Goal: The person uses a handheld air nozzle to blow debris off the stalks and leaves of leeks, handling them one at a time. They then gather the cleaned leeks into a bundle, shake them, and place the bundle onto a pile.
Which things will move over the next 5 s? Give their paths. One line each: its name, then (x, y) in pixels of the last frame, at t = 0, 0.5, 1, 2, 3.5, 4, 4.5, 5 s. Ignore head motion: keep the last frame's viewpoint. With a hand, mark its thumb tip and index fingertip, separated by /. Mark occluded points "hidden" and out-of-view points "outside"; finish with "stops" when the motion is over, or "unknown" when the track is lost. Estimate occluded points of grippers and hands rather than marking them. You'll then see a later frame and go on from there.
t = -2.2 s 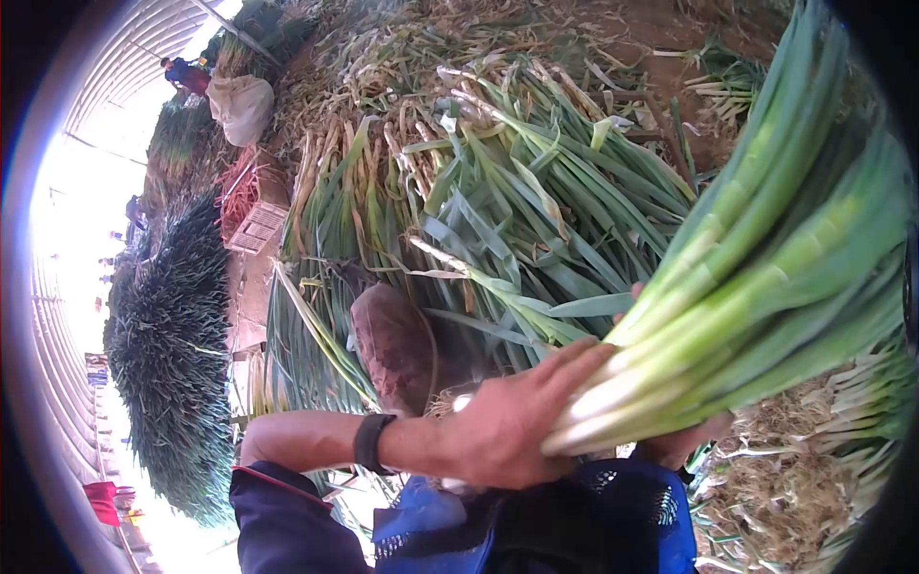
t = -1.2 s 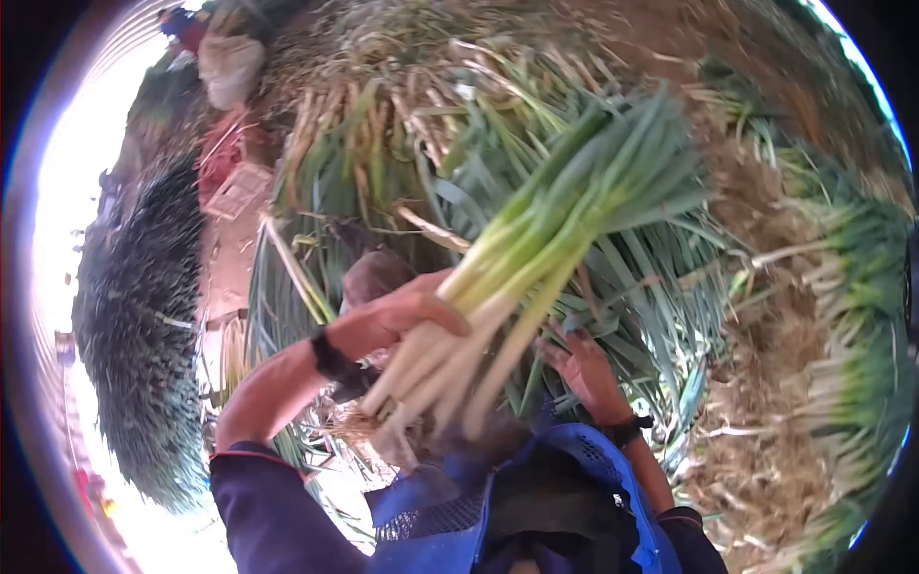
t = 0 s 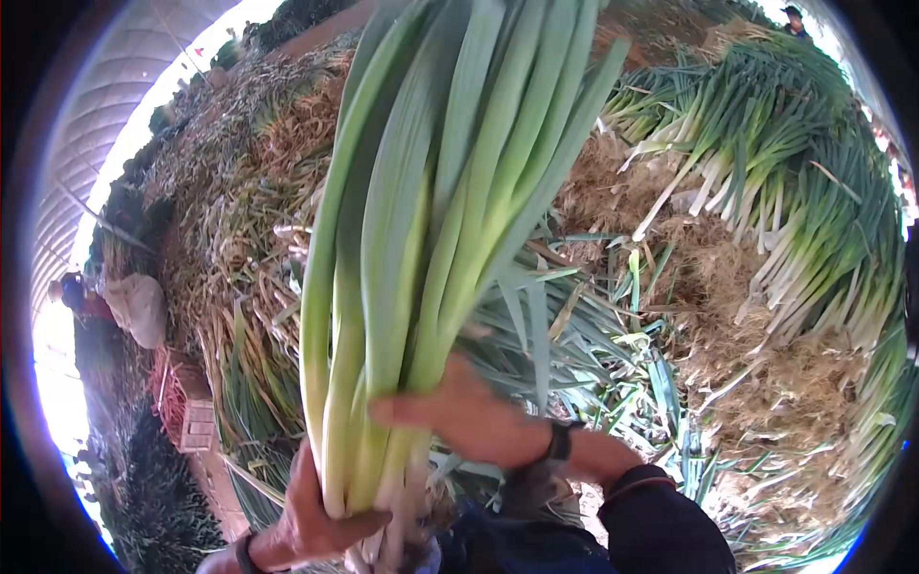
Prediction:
bundle of cleaned leeks: (409, 273) (573, 26) hidden hidden hidden hidden hidden hidden
air nozzle with hose: hidden hidden hidden (283, 450) (315, 448) (356, 460) (362, 440) (350, 473)
leek: (400, 403) (400, 403) (400, 403) (373, 288) (406, 303) (409, 363) (401, 384) (391, 382)
left hand: (391, 518)/(339, 414) (424, 224)/(415, 156) (391, 491)/(390, 491) (342, 495)/(327, 476) (363, 498)/(364, 482) (413, 517)/(406, 507) (382, 462)/(346, 448) (374, 509)/(344, 481)
right hand: (369, 399)/(356, 347) (548, 102)/(562, 101) (631, 341)/(639, 327) (342, 350)/(338, 323) (469, 377)/(465, 341) (434, 440)/(440, 416) (399, 428)/(411, 389) (399, 426)/(402, 419)

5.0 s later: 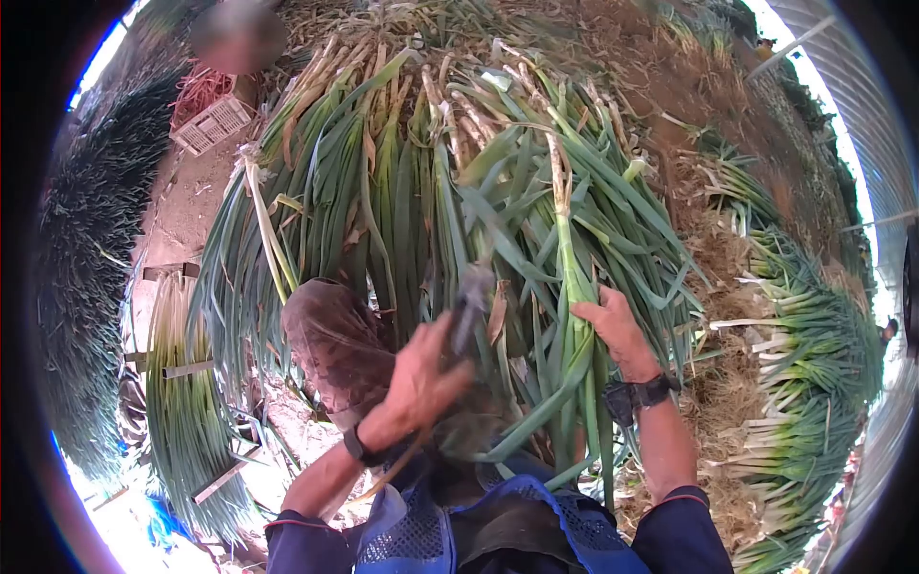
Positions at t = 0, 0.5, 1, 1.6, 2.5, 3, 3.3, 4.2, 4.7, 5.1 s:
air nozzle with hose: (468, 309) (536, 358) (560, 251) (541, 266) (346, 164) (430, 229) (456, 220) (441, 153) (317, 139) (369, 172)
leek: (570, 261) (564, 270) (578, 286) (612, 224) (359, 201) stops
leek: hidden hidden hidden hidden hidden (475, 165) (491, 186) (498, 193) (388, 158) (361, 194)
left hand: (468, 368)/(445, 311) (527, 421)/(514, 369) (560, 286)/(546, 266) (526, 292)/(517, 258) (358, 204)/(332, 182) (433, 274)/(413, 237) (457, 270)/(439, 235) (447, 173)/(440, 180) (336, 168)/(322, 160) (376, 208)/(356, 188)
right hand: (572, 306)/(568, 301) (567, 322)/(576, 313) (589, 342)/(589, 332) (613, 299)/(603, 276) (432, 181)/(446, 156) (495, 207)/(510, 198) (514, 251)/(531, 229) (533, 271)/(548, 261) (400, 228)/(419, 227) (478, 248)/(487, 241)

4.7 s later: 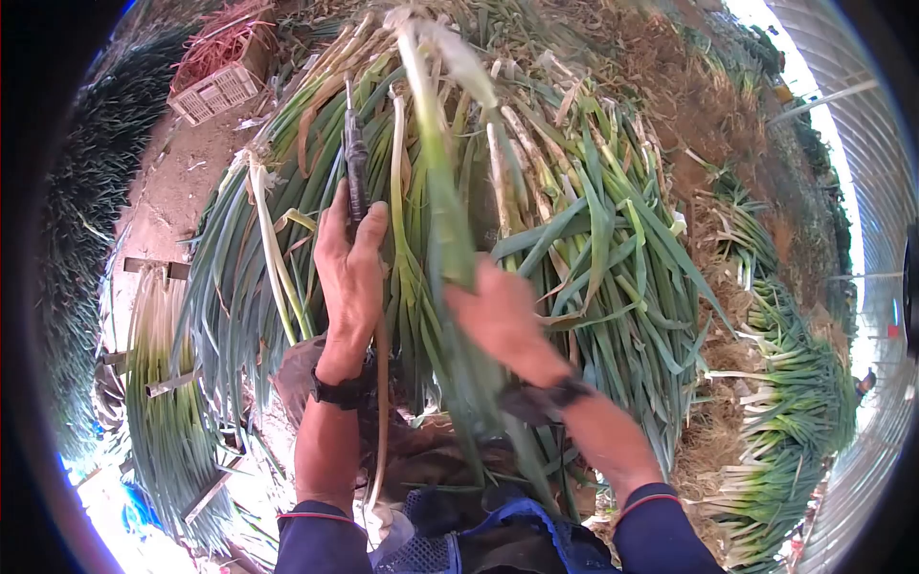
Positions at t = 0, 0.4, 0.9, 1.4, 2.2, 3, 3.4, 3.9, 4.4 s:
air nozzle with hose: (355, 161) (422, 219) (477, 268) (529, 342) (552, 285) (457, 215) (542, 306) (551, 291) (552, 249)
leek: (445, 201) (406, 240) stops
leek: hidden hidden (603, 217) (572, 253) (577, 297) (434, 252) stops
leek: hidden hidden hidden hidden hidden hidden (578, 229) (581, 290) (583, 300)
left hand: (381, 210)/(357, 187) (431, 273)/(400, 233) (477, 333)/(449, 279) (518, 399)/(499, 347) (548, 320)/(535, 289) (463, 277)/(439, 238) (538, 352)/(518, 309) (550, 333)/(530, 296) (556, 281)/(538, 264)
right hand: (450, 290)/(469, 287) (516, 301)/(525, 293) (585, 237)/(599, 232) (553, 291)/(567, 245) (567, 365)/(583, 304) (514, 249)/(530, 214) (586, 275)/(600, 254) (585, 368)/(604, 339) (586, 374)/(603, 345)

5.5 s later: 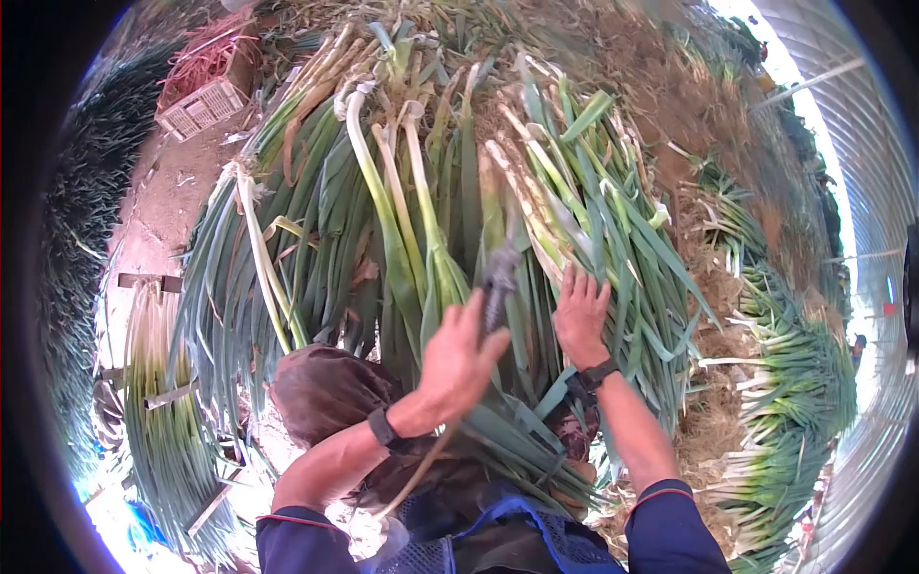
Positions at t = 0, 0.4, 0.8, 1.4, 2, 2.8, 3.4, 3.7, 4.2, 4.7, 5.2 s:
air nozzle with hose: (497, 287) (541, 347) (549, 351) (545, 312) (565, 340) (552, 304) (552, 273) (554, 298) (356, 180) (491, 247) (509, 277)
leek: (563, 255) (587, 280) (595, 276) (587, 292) (606, 276) (606, 338) (596, 342) (622, 313) (419, 250) (416, 265) (416, 265)
left hand: (502, 336)/(474, 291) (535, 400)/(515, 350) (541, 402)/(523, 354) (545, 351)/(524, 312) (556, 387)/(538, 344) (551, 347)/(530, 308) (550, 308)/(530, 277) (549, 339)/(537, 304) (389, 230)/(360, 207) (498, 301)/(463, 255) (513, 324)/(484, 282)
right hand: (564, 306)/(576, 262) (595, 311)/(603, 270) (600, 318)/(625, 275) (589, 350)/(619, 307) (605, 309)/(621, 292) (604, 374)/(622, 353) (608, 376)/(613, 366) (618, 355)/(626, 328) (430, 282)/(444, 250) (606, 284)/(618, 255) (592, 235)/(601, 202)

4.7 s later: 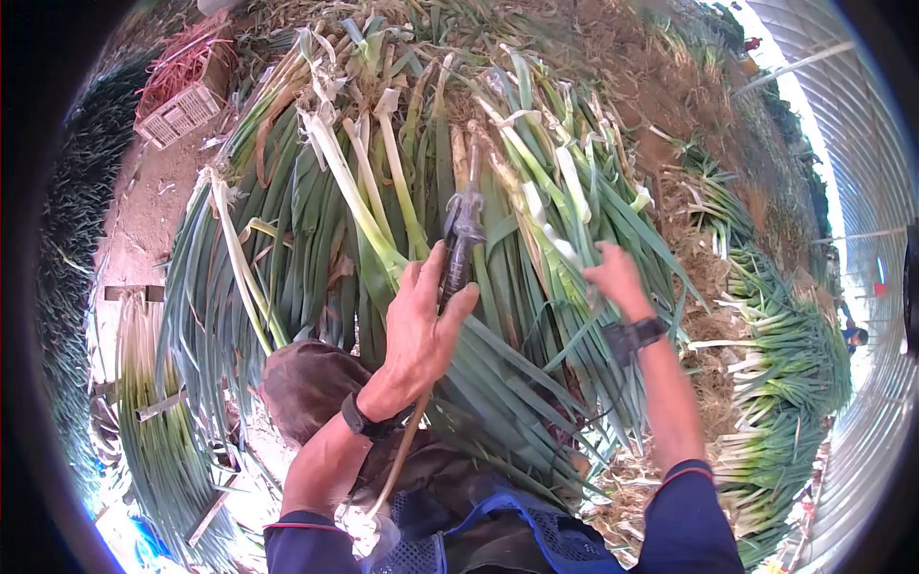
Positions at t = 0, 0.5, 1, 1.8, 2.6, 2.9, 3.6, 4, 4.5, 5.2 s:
air nozzle with hose: (461, 237) (483, 266) (520, 321) (524, 315) (526, 290) (513, 256) (504, 248) (503, 247) (533, 285) (437, 198)
leek: (543, 241) (543, 241) (548, 247) (559, 283) (575, 315) (573, 333) (571, 339) (571, 339) (615, 204) (426, 244)
left hand: (470, 291)/(434, 246) (489, 314)/(458, 273) (520, 367)/(497, 324) (522, 356)/(504, 321) (526, 333)/(508, 300) (521, 282)/(500, 264) (513, 276)/(489, 271) (510, 269)/(492, 265) (514, 310)/(499, 269) (454, 247)/(417, 214)
right hand: (588, 269)/(599, 240) (570, 220)/(578, 186) (557, 296)/(573, 249) (568, 330)/(570, 290) (592, 374)/(600, 331) (589, 387)/(594, 349) (585, 385)/(591, 347) (584, 385)/(589, 344) (621, 271)/(620, 219) (552, 202)/(552, 182)

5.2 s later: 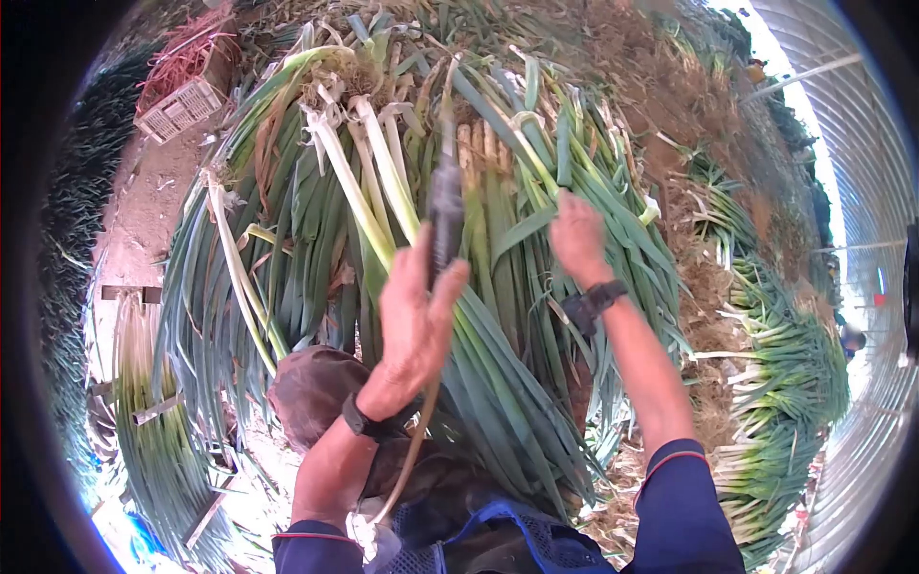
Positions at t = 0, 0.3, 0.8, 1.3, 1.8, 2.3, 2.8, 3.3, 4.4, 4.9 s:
air nozzle with hose: (445, 212) (517, 283) (522, 292) (527, 265) (540, 251) (517, 238) (437, 201) (534, 288) (546, 291) (509, 246)
leek: (554, 191) (567, 220) (555, 259) (574, 327) (583, 326) (582, 289) (450, 226) stops
thin leek: hidden hidden hidden hidden hidden hidden hidden (555, 221) (582, 346) (744, 214)
left hand: (462, 266)/(423, 227) (520, 330)/(493, 288) (527, 337)/(501, 296) (532, 297)/(505, 267) (540, 279)/(520, 259) (513, 270)/(489, 238) (452, 256)/(416, 213) (535, 334)/(514, 291) (548, 320)/(527, 289) (522, 287)/(488, 248)
right hand: (560, 213)/(561, 192) (572, 234)/(580, 222) (558, 291)/(576, 277) (575, 360)/(584, 343) (587, 352)/(576, 344) (585, 346)/(570, 307) (504, 199)/(521, 181) (550, 247)/(559, 227) (578, 372)/(587, 337) (734, 345)/(737, 262)

